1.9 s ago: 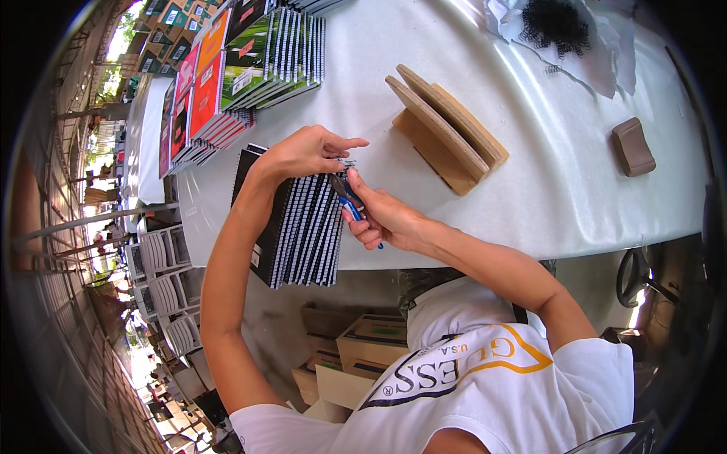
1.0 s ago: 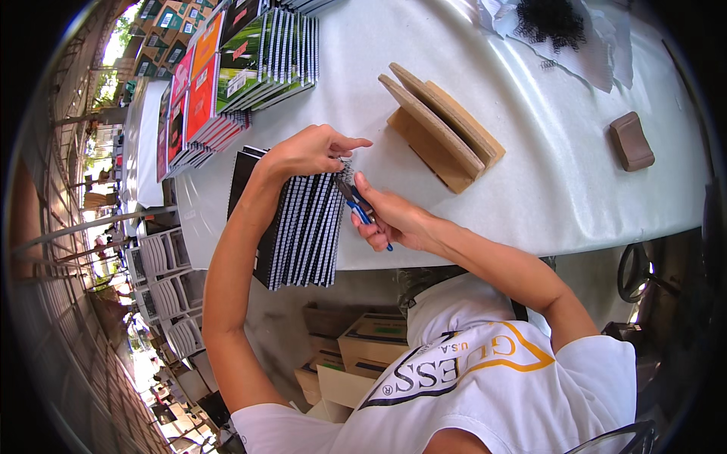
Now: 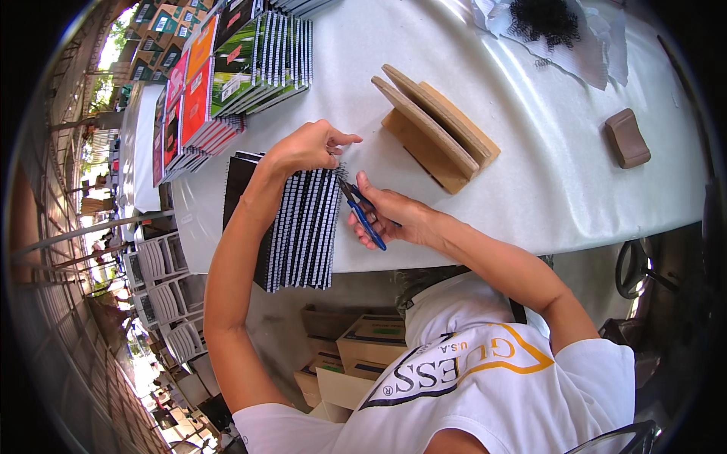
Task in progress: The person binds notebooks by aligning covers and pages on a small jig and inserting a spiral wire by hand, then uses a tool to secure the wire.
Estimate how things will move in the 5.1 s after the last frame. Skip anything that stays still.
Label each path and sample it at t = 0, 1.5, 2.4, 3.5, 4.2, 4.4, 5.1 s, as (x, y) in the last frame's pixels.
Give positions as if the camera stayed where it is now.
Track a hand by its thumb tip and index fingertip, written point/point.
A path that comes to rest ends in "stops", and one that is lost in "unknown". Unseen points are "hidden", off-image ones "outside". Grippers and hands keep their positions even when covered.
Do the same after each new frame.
blue-handled cutting pliers: (357, 205) (361, 212) (353, 212) (354, 145) outside (536, 32) (372, 231)
bunch of black wire clippings: hidden (344, 175) (339, 171) (357, 177) outside hidden hidden
left hand: (332, 165)/(359, 140) (340, 170)/(363, 140) (327, 170)/(354, 138) (365, 168)/(352, 140) (565, 5)/outside (572, 16)/(571, 4) (337, 254)/(343, 232)
right hand: (358, 172)/(358, 225) (359, 175)/(361, 228) (346, 175)/(352, 223) (356, 164)/(364, 165) outside (575, 10)/outside (399, 223)/(364, 216)

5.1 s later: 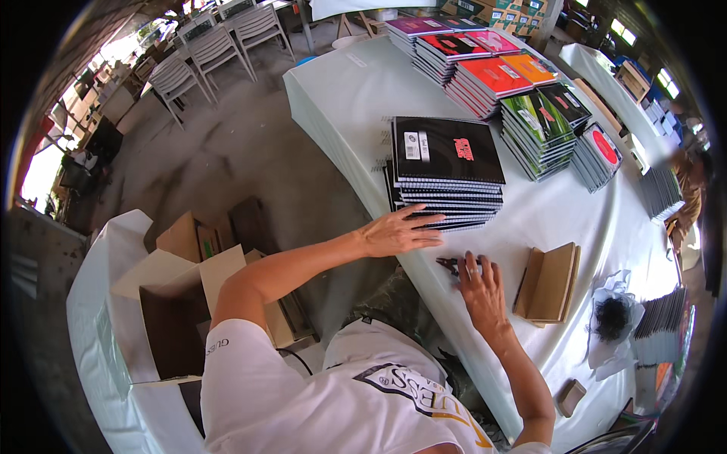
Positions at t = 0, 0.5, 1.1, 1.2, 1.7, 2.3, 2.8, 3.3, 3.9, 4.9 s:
blue-handled cutting pliers: (452, 267) (472, 248) (472, 192) (472, 190) (476, 190) (470, 193) (465, 198) (467, 205) (461, 211) (453, 218)
left hand: (412, 240)/(441, 242) (374, 202)/(401, 200) (449, 185)/(458, 168) (448, 185)/(457, 168) (450, 184)/(456, 167) (450, 189)/(457, 167) (445, 194)/(456, 167) (444, 200)/(456, 165) (444, 208)/(458, 161) (437, 211)/(457, 162)
right hand: (465, 285)/(467, 258) (482, 264)/(486, 239) (497, 193)/(478, 176) (497, 191)/(477, 177) (507, 221)/(499, 207) (500, 213)/(491, 195) (497, 221)/(491, 210) (503, 232)/(492, 216) (494, 227)/(481, 208) (481, 233)/(476, 223)

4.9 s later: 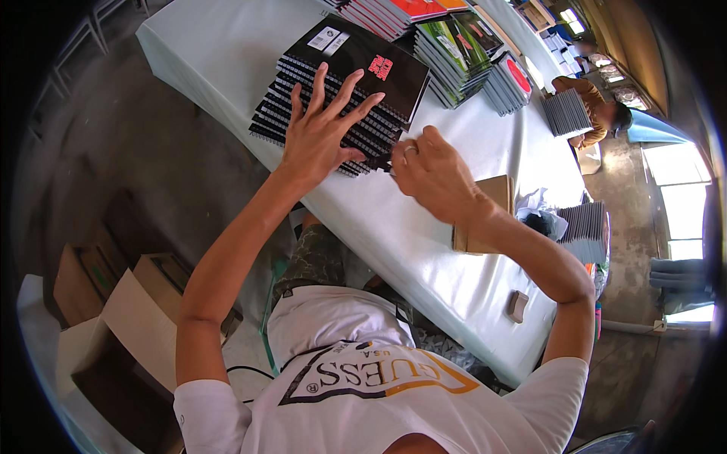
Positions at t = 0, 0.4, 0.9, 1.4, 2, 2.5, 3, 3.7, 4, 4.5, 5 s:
blue-handled cutting pliers: (387, 163) (384, 168) (378, 172) (375, 172) (367, 172) (367, 175) (455, 195) stops
stack of black spiral notebooks: (341, 94) (341, 94) (341, 94) (341, 94) (341, 94) (341, 94) (341, 94) (335, 94) (346, 105) (321, 130) (324, 95)
left hand: (356, 154)/(384, 95) (355, 161)/(382, 97) (352, 167)/(379, 99) (351, 168)/(375, 102) (345, 171)/(365, 104) (343, 170)/(361, 104) (298, 164)/(275, 150) (271, 143)/(279, 142) (272, 75)/(285, 91) (347, 54)/(332, 75) (329, 38)/(329, 50)
right hand: (419, 176)/(411, 164) (413, 166)/(399, 151) (408, 170)/(392, 156) (402, 166)/(389, 155) (394, 171)/(387, 164) (391, 192)/(392, 187) (448, 168)/(461, 148) (383, 31)/(362, 47) (420, 96)/(370, 103) (353, 203)/(376, 163) (304, 139)/(326, 94)

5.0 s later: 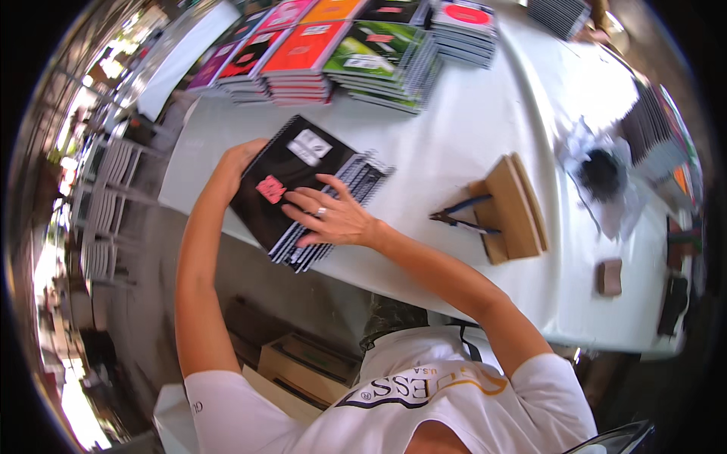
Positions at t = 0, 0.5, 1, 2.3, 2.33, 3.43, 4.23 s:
blue-handled cutting pliers: (460, 215) (460, 215) (460, 215) (460, 215) (460, 215) (448, 241) (414, 250)
stack of black spiral notebooks: (304, 191) (346, 209) (350, 200) (352, 197) (335, 208) stops
left hand: (272, 147)/(284, 151) (339, 151)/(344, 167) (236, 227)/(253, 219) (265, 214)/(267, 205) (250, 216)/(246, 205) (428, 208)/(452, 182) (422, 199)/(458, 188)
right hand: (299, 246)/(287, 209) (332, 276)/(328, 244) (407, 113)/(387, 144) (397, 127)/(400, 137) (406, 130)/(414, 129) (456, 232)/(432, 254) (441, 223)/(396, 261)

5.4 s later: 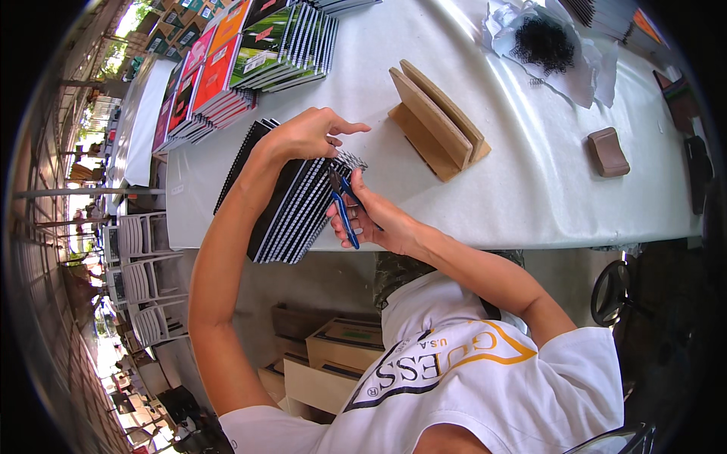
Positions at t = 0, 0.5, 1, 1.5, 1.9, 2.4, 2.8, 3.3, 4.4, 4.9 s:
blue-handled cutting pliers: (343, 201) (348, 197) (355, 190) (359, 192) (363, 199) (369, 201) (372, 201) (366, 199) (391, 216) (517, 165)
bunch of black wire clippings: hidden (346, 155) (354, 156) (356, 159) (357, 162) (359, 164) (359, 165) (360, 167) hidden (384, 103)
left hand: (333, 154)/(369, 126) (336, 158)/(373, 131) (343, 161)/(376, 137) (344, 162)/(377, 140) (347, 164)/(377, 141) (349, 165)/(377, 142) (351, 164)/(385, 141) (346, 160)/(378, 136) (360, 174)/(396, 142) (397, 112)/(388, 55)
right hand: (356, 168)/(336, 218) (361, 171)/(348, 220) (364, 166)/(349, 215) (369, 169)/(355, 214) (372, 168)/(358, 214) (377, 174)/(360, 221) (377, 177)/(367, 221) (370, 169)/(362, 212) (388, 192)/(394, 233) (493, 181)/(490, 191)

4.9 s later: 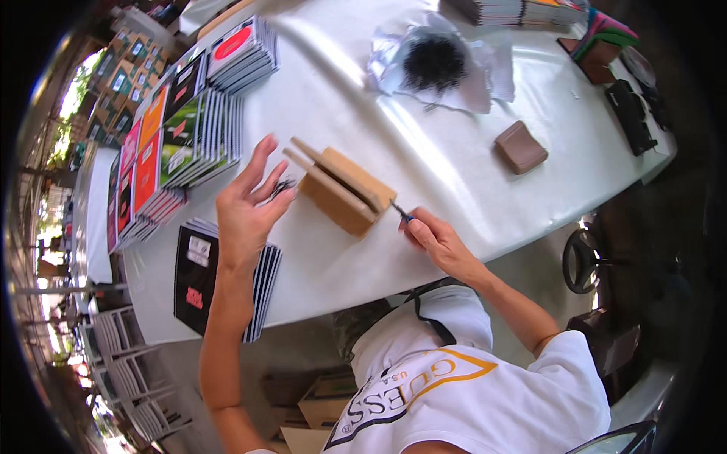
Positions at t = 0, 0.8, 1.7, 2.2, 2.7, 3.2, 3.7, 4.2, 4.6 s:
blue-handled cutting pliers: (404, 216) (424, 229) (259, 256) (224, 253) (231, 257) (225, 249) (237, 263) (236, 256) (248, 238)
left hand: (295, 192)/(275, 139) (320, 259)/(346, 235) (224, 286)/(209, 270) (229, 270)/(217, 255) (236, 271)/(216, 256) (238, 271)/(215, 253) (243, 275)/(216, 255) stops
right hand: (402, 226)/(406, 234) (433, 246)/(412, 220) (296, 267)/(251, 239) (227, 241)/(214, 251) (241, 242)/(217, 258) (236, 239)/(220, 249) (250, 250)/(234, 255) (245, 240)/(230, 256) (260, 248)/(262, 244)

